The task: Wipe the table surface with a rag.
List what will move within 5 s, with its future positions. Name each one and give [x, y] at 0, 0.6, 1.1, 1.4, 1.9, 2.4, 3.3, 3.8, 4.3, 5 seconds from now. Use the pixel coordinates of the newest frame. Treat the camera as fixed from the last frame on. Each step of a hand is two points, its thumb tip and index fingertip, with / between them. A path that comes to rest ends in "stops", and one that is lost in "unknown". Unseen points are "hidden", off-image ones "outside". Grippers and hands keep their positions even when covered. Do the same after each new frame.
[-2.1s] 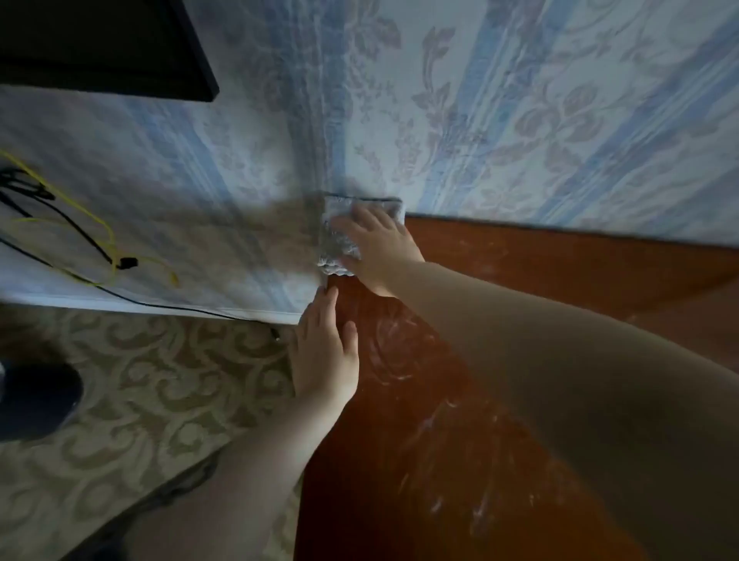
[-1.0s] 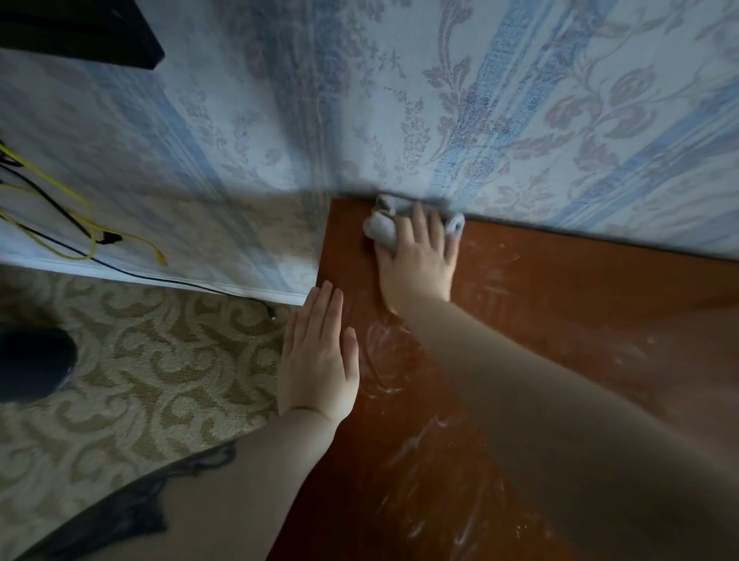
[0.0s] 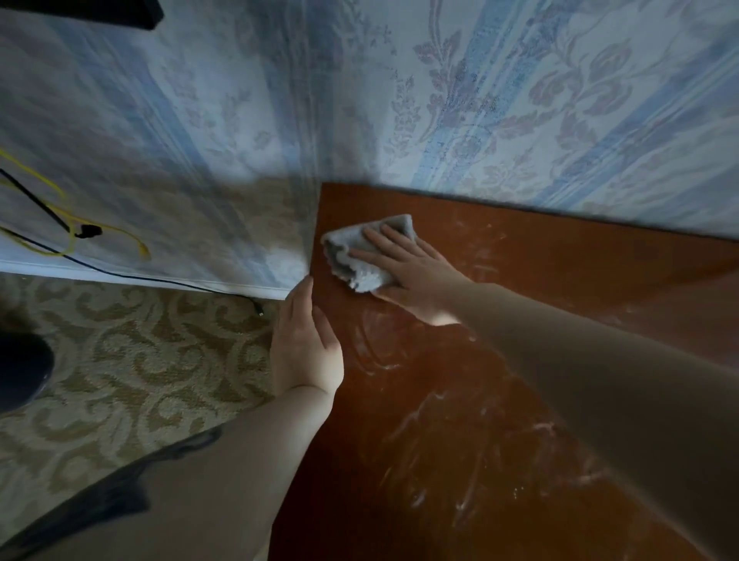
gray cleaning rag: [368, 251] [328, 287] [378, 296] [401, 252] [438, 226] [446, 213] [354, 316] [354, 329] [355, 343] [381, 310]
left hand: [312, 307]/[306, 273] [288, 301]/[298, 297] [325, 286]/[313, 262] [360, 267]/[356, 231] [373, 264]/[358, 226] [374, 265]/[357, 228] [335, 249]/[333, 229] unknown
right hand: [370, 284]/[353, 239] [322, 330]/[302, 283] [386, 328]/[361, 286] [380, 281]/[381, 232] [432, 254]/[426, 209] [411, 232]/[426, 191] [353, 352]/[324, 309] unknown

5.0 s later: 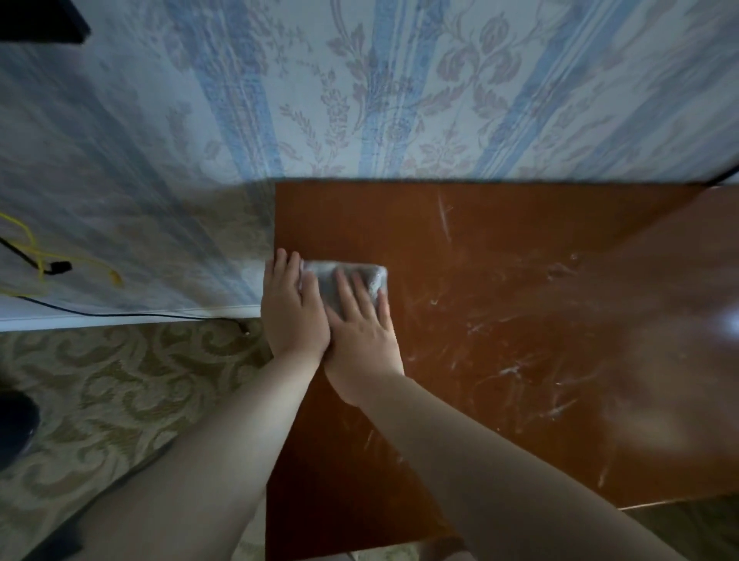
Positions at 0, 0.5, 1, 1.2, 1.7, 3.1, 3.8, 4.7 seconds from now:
gray cleaning rag: [343, 289] [358, 292] [368, 292] [356, 274] [387, 291] [399, 250] [424, 226] [421, 268]
left hand: [303, 272]/[293, 250] [298, 280]/[287, 260] [303, 284]/[292, 261] [308, 283]/[297, 255] [344, 289]/[335, 257] [371, 249]/[358, 226] [372, 249]/[357, 229] [381, 246]/[370, 224]
right hand: [316, 334]/[314, 278] [338, 330]/[334, 298] [368, 327]/[347, 281] [333, 302]/[331, 256] [385, 323]/[373, 274] [386, 278]/[375, 238] [400, 251]/[401, 213] [418, 295]/[406, 254]

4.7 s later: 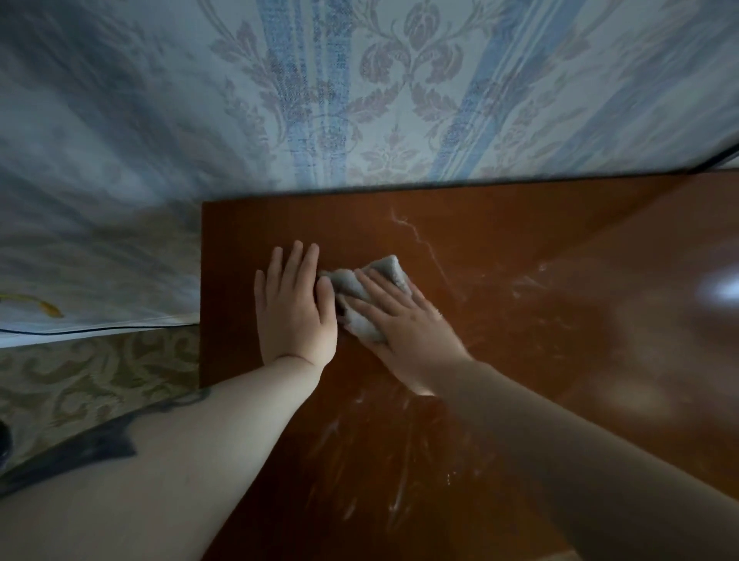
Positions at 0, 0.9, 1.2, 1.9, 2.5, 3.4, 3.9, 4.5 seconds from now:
gray cleaning rag: [367, 295] [445, 255] [417, 266] [350, 234] [439, 221] [473, 256] [462, 255] [488, 205]
left hand: [319, 273]/[311, 244] [346, 280]/[333, 248] [346, 280]/[333, 248] [345, 283]/[324, 252] [342, 279]/[340, 253] [389, 275]/[383, 246] stops
right hand: [365, 325]/[350, 280] [429, 280]/[432, 237] [418, 300]/[403, 256] [343, 265]/[326, 227] [422, 243]/[425, 205] [445, 273]/[454, 229] [443, 278]/[445, 231] [470, 229]/[474, 191]

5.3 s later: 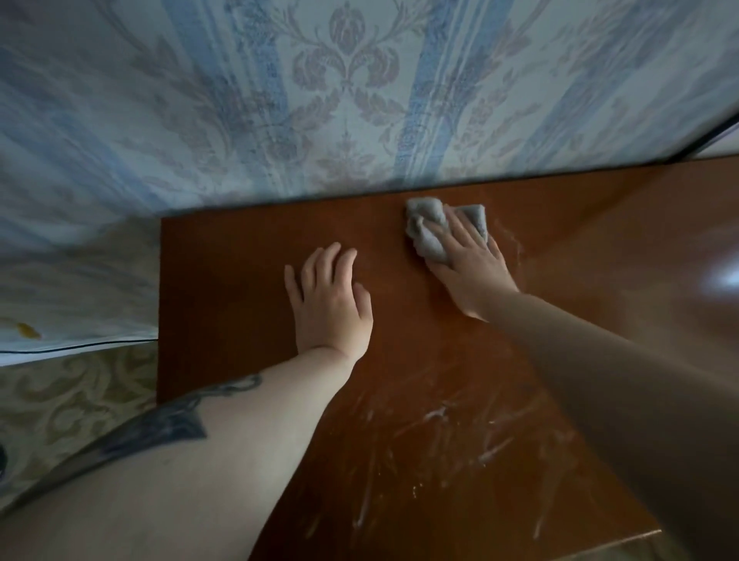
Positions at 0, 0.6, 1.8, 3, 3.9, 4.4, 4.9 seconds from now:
gray cleaning rag: [443, 228] [402, 273] [300, 357] [236, 546] [284, 538] [328, 516] [333, 534]
left hand: [354, 285]/[350, 254] [351, 286]/[346, 255] [224, 379]/[232, 339] [217, 466]/[215, 407] [228, 500]/[222, 450] [238, 505]/[221, 460] [243, 497]/[227, 451]
right hand: [429, 255]/[427, 212] [394, 309]/[376, 262] [310, 399]/[278, 354] outside/[191, 554] outside/[242, 536] [311, 560]/[296, 497] outside/[299, 525]

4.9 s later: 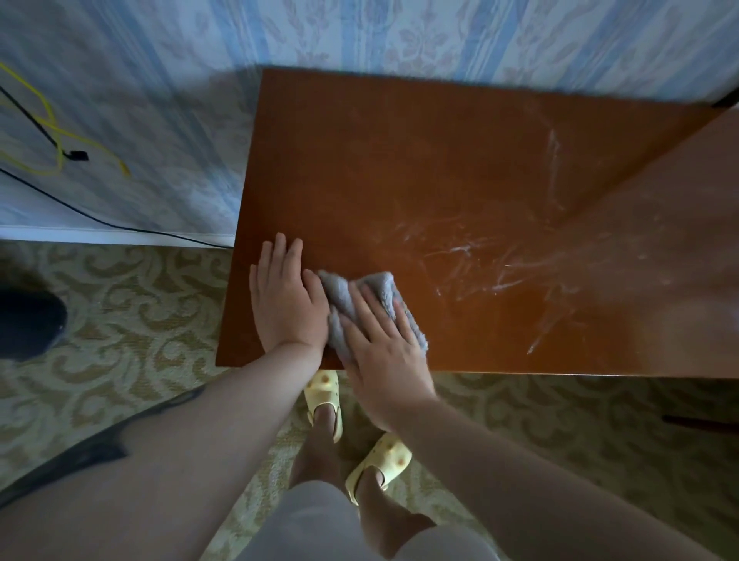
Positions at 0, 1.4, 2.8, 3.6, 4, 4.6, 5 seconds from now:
gray cleaning rag: [364, 310] [331, 173] [350, 104] [288, 97] [276, 99] [372, 134] [406, 152]
left hand: [299, 267]/[291, 237] [283, 226]/[271, 199] [292, 149]/[278, 124] [290, 152]/[269, 131] [291, 152]/[271, 140] [296, 160]/[295, 140] [323, 184]/[324, 152]
right hand: [345, 343]/[337, 300] [333, 202]/[316, 161] [337, 130]/[328, 96] [286, 124]/[266, 93] [271, 124]/[251, 96] [383, 164]/[358, 131] [409, 184]/[393, 147]

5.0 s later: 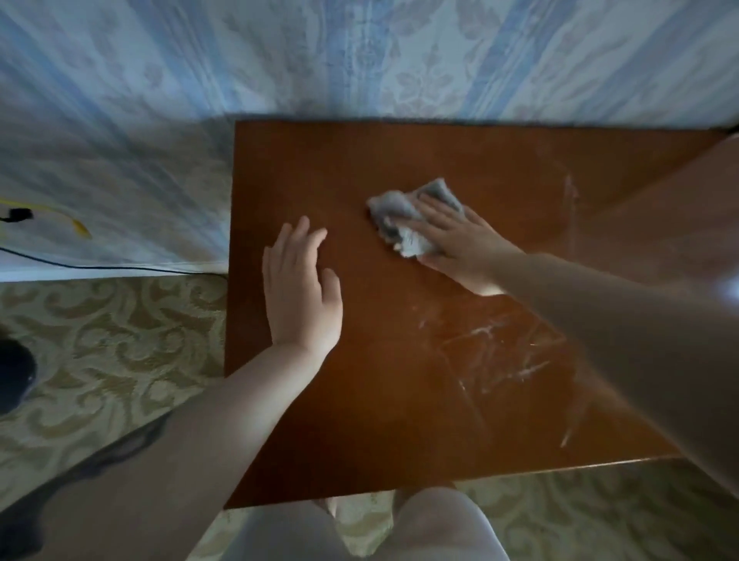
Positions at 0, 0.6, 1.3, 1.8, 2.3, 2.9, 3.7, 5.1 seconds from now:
gray cleaning rag: [413, 216] [401, 282] [383, 263] [423, 326] [456, 366] [493, 373] [518, 397] [506, 358]
left hand: [322, 265]/[320, 227] [348, 278]/[340, 242] [329, 275]/[329, 244] [387, 303]/[385, 268] [403, 312]/[397, 275] [415, 321]/[415, 291] stops
right hand: [418, 253]/[397, 211] [400, 320]/[379, 272] [350, 275]/[364, 234] [387, 357]/[397, 306] [430, 393]/[445, 342] [453, 386]/[477, 340] [480, 407]/[513, 371] [482, 380]/[495, 335]

